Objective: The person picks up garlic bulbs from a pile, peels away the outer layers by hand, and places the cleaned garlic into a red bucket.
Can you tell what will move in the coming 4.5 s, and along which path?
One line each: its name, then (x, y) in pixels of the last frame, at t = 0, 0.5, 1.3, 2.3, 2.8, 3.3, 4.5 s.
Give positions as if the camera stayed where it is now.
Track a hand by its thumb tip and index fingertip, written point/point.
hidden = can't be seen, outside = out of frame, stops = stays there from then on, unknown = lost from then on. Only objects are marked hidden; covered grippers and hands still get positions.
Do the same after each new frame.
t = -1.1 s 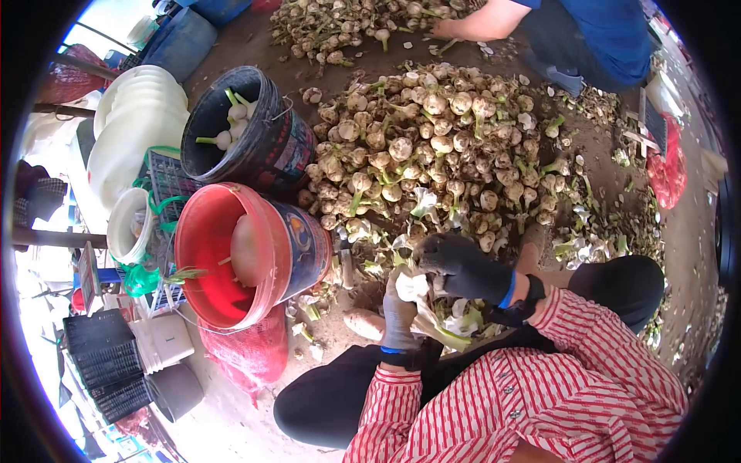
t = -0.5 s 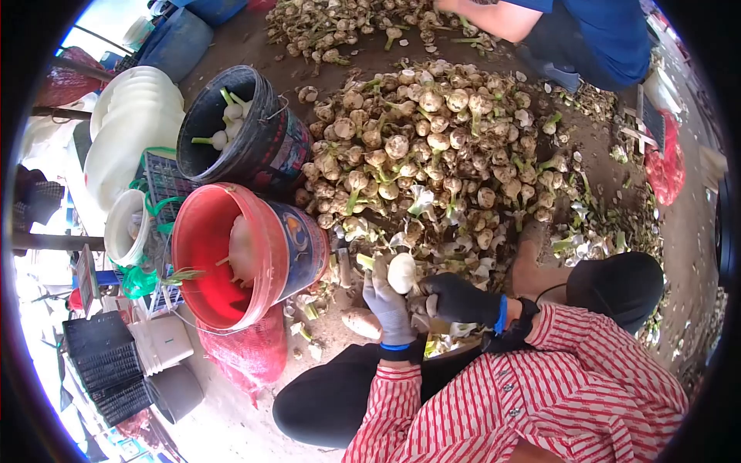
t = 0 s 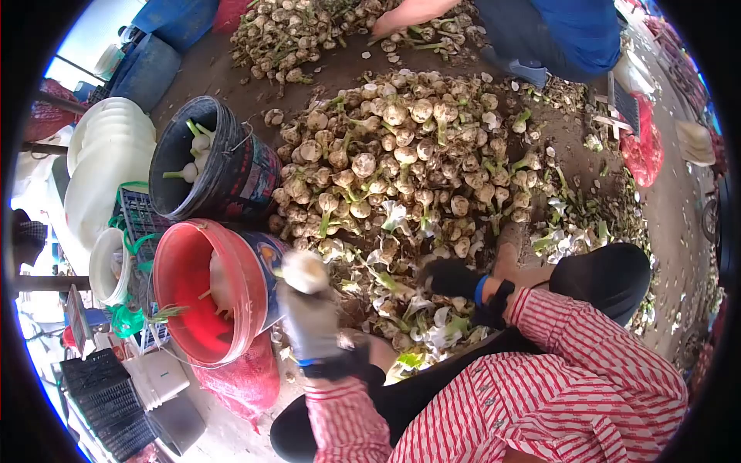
garlic bulb with short green stalk: hidden (445, 209) (400, 293) (382, 286) (386, 289) (385, 296) (370, 277)
left hand: (279, 274)/(291, 257) (387, 258)/(385, 249) (423, 296)/(389, 275) (396, 291)/(371, 269) (406, 290)/(377, 273) (354, 293)/(383, 278) (371, 286)/(357, 276)
right hand: (430, 285)/(424, 275) (448, 214)/(452, 195) (406, 277)/(410, 269) (407, 282)/(400, 276) (413, 276)/(409, 277) (405, 281)/(397, 270) (417, 280)/(402, 240)

